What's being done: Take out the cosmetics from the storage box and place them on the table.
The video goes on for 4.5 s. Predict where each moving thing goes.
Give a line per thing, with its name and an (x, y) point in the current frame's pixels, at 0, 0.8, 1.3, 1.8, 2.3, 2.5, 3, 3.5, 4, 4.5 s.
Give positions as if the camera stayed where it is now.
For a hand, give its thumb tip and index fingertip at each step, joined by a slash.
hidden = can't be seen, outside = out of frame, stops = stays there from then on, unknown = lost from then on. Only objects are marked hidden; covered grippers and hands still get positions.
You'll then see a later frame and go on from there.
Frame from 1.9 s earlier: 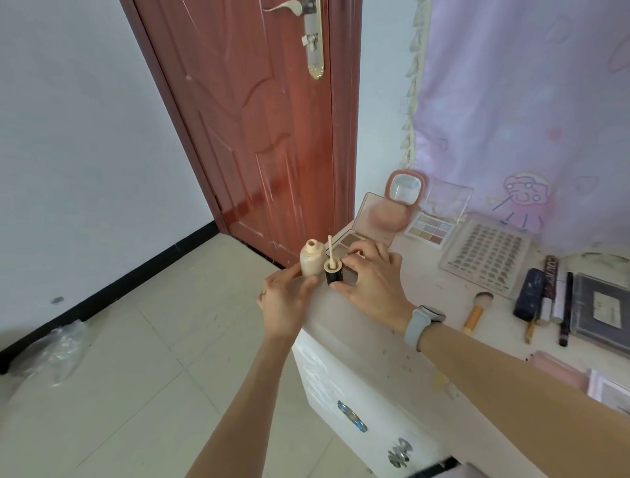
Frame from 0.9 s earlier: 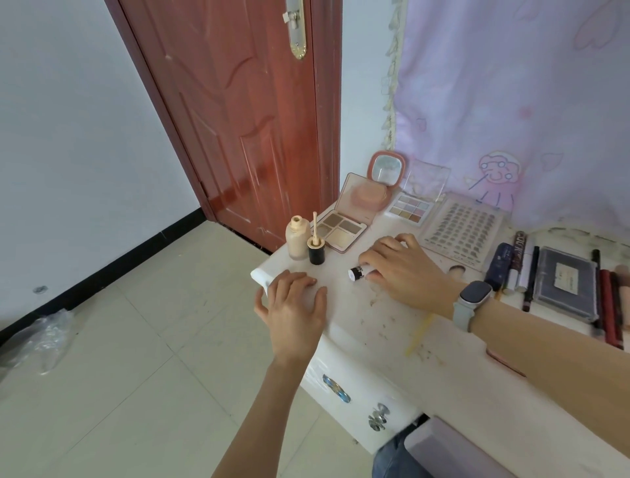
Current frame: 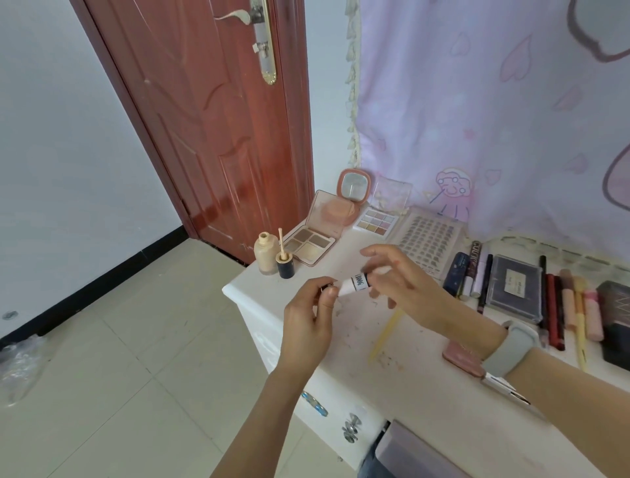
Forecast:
small white lip tint bottle: (343, 287) (328, 284) (333, 308) (272, 289) (270, 282) stops
lip tint applicator cap: (361, 282) (350, 277) (351, 297) (374, 250) (299, 285) (290, 287) stops
false eyelash tray: (428, 243) (428, 243) (428, 243) (428, 243) (428, 243) (428, 243) (428, 243) (428, 243) (423, 236) (437, 221)
clear plastic eyelash case lid: (428, 243) (428, 243) (428, 243) (428, 243) (428, 243) (428, 243) (428, 243) (428, 243) (423, 236) (437, 221)
left hand: (333, 282)/(342, 285) (316, 283)/(320, 279) (335, 314)/(336, 292) (273, 294)/(278, 284) (270, 284)/(267, 278) (269, 284)/(269, 280) (276, 281)/(273, 272) (317, 289)/(313, 275) (364, 289)/(362, 273) (364, 289)/(364, 274)
right hand: (364, 274)/(356, 260) (352, 278)/(338, 264) (349, 292)/(331, 278) (371, 252)/(362, 246) (297, 286)/(297, 280) (289, 285)/(290, 282) (286, 281)/(288, 272) (373, 251)/(380, 239) (381, 254)/(400, 230) (444, 266)/(433, 242)

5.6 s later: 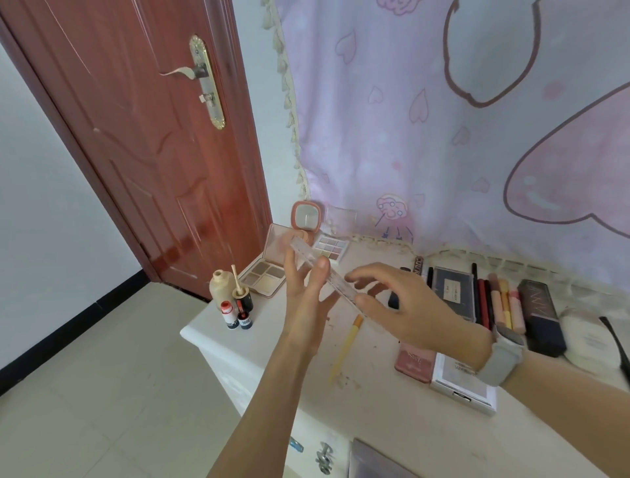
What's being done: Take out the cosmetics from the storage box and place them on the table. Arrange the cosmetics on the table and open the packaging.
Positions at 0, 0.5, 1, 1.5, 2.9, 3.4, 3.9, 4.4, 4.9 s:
false eyelash tray: (327, 272) (332, 284) (296, 304) (329, 309) (311, 303) stops
clear plastic eyelash case lid: (331, 274) (341, 286) (374, 284) (411, 298) (375, 316) (375, 316) (375, 316) (372, 303) (369, 296)
large yellow makeup brush: (348, 341) (348, 341) (348, 341) (348, 341) (348, 341) (384, 346) (396, 348) (432, 223) (391, 243)
left hand: (333, 258)/(307, 234) (347, 259)/(300, 218) (282, 256)/(314, 265) (309, 279)/(306, 293) (323, 358)/(313, 328) (327, 372)/(315, 346) (327, 369)/(317, 341) (351, 268)/(348, 254) (378, 255)/(374, 275)
right hand: (350, 290)/(339, 278) (338, 277)/(325, 273) (356, 269)/(350, 276) (403, 275)/(399, 288) (418, 337)/(416, 348) (405, 379)/(390, 380) (403, 369)/(397, 368) (450, 225)/(458, 218) (415, 242)/(413, 244)

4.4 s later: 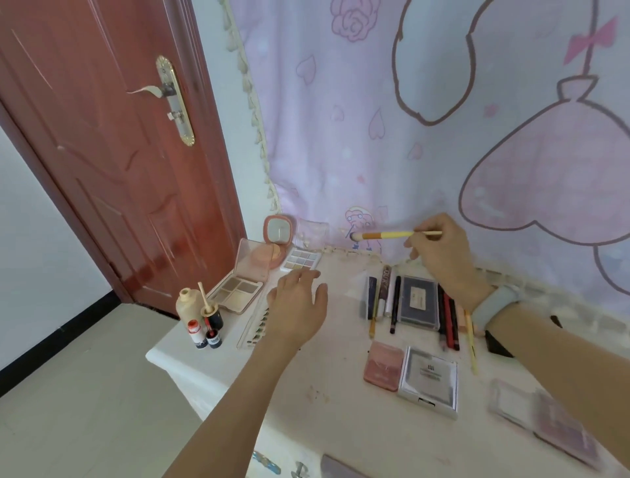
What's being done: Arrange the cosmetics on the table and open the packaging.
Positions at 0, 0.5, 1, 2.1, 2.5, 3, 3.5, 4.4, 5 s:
large yellow makeup brush: (394, 235) (361, 251) (371, 256) stops
navy lipstick: (369, 298) (369, 298) (369, 298) (388, 344) (366, 348) (327, 233) (337, 255) (338, 260) (338, 260)
navy lipstick cap: hidden hidden hidden (420, 328) (392, 332) (408, 233) (364, 246) (350, 262) (350, 262)
left hand: (320, 281)/(317, 267) (347, 267)/(344, 287) (340, 263)/(339, 277) (398, 363)/(389, 326) (385, 350)/(365, 348) (332, 235)/(337, 249) (339, 257)/(342, 252) (334, 255)/(330, 239) (367, 279)/(370, 280)
right hand: (411, 236)/(416, 230) (383, 253)/(382, 255) (377, 282)/(358, 274) (404, 320)/(406, 330) (374, 319)/(379, 345) (408, 233)/(397, 224) (363, 243)/(358, 240) (379, 265)/(367, 265) (377, 317)/(371, 294)

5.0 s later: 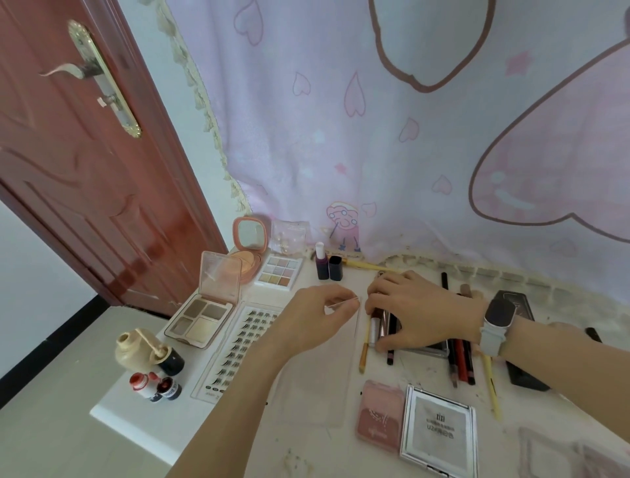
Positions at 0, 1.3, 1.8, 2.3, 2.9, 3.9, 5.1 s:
slim brown lettered cosmetic tube: (377, 315) (382, 230) (371, 238) (345, 260) (311, 264) (293, 268) (306, 271)
red applicator wand with white handle: (375, 331) (426, 186) (432, 224) (402, 246) (355, 257) (375, 255) (353, 279)
left hand: (356, 298)/(360, 297) (368, 247)/(371, 213) (345, 240)/(345, 236) (327, 251)/(330, 250) (292, 258)/(293, 258) (277, 276)/(281, 280) (299, 283)/(297, 290)
right hand: (370, 343)/(363, 309) (445, 173)/(433, 161) (430, 203)/(427, 216) (401, 215)/(388, 227) (361, 242)/(342, 239) (381, 259)/(375, 255) (358, 281)/(358, 284)

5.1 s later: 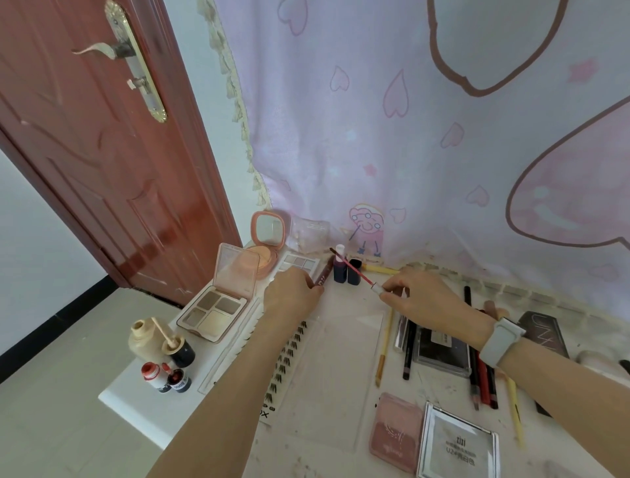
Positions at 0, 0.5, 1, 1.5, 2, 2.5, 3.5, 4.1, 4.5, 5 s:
slim brown lettered cosmetic tube: (324, 272) (321, 280) (322, 282) (321, 283) (316, 289) stops
red applicator wand with white handle: (374, 286) (353, 295) stops
thin yellow makeup brush: (384, 350) (384, 350) (384, 350) (384, 350) (384, 350) (380, 359) (378, 270) (388, 276) stops
silver mascara tube: (401, 332) (401, 332) (401, 332) (401, 332) (401, 332) (401, 332) (401, 332) (401, 332) (406, 344) (408, 349)
left hand: (316, 284)/(312, 291) (316, 289)/(306, 291) (308, 291)/(306, 291) (310, 286)/(305, 284) (313, 293)/(311, 290) (312, 312)/(317, 310) (401, 352)/(389, 306) (386, 358)/(366, 308) (328, 370)/(307, 321) (334, 380)/(316, 333)
right hand: (378, 288)/(377, 291) (355, 295)/(357, 296) (356, 296)/(361, 301) (351, 299)/(361, 300) (396, 323)/(382, 317) (402, 355)/(399, 358) (387, 260)/(381, 255) (387, 342)/(382, 297) (394, 351)/(391, 316) (391, 349)/(385, 316)

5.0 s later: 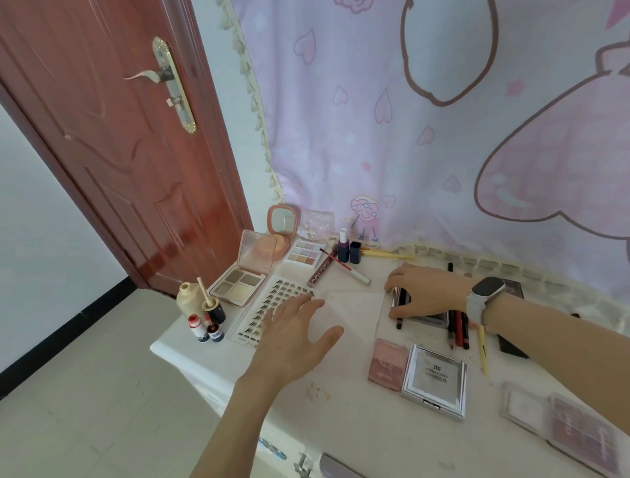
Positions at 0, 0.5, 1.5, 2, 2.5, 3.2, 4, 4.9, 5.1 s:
silver mascara tube: (395, 299) (396, 314) (401, 372) (405, 477) (411, 445) (482, 291) (395, 246) stops
mascara wand with silver handle: hidden hidden (366, 383) (357, 465) (355, 468) (339, 336) (381, 246) stops
black makeup pencil with clear cap: (401, 305) (385, 294) (386, 290) (386, 290) (386, 290) (386, 290) (386, 290) (373, 298) (382, 284)
left hand: (338, 323)/(324, 294) (379, 341)/(365, 305) (385, 372)/(373, 386) (375, 449)/(370, 462) (350, 447)/outside (336, 328)/(353, 341) (384, 250)/(382, 250) (353, 263)/(353, 256) (352, 264)/(353, 257)
right hand: (384, 309)/(380, 286) (392, 282)/(398, 272) (404, 331)/(404, 346) (410, 430)/(403, 444) (437, 445)/(419, 427) (478, 305)/(470, 291) (391, 260)/(392, 264) (390, 279)/(380, 284) (414, 285)/(405, 283)

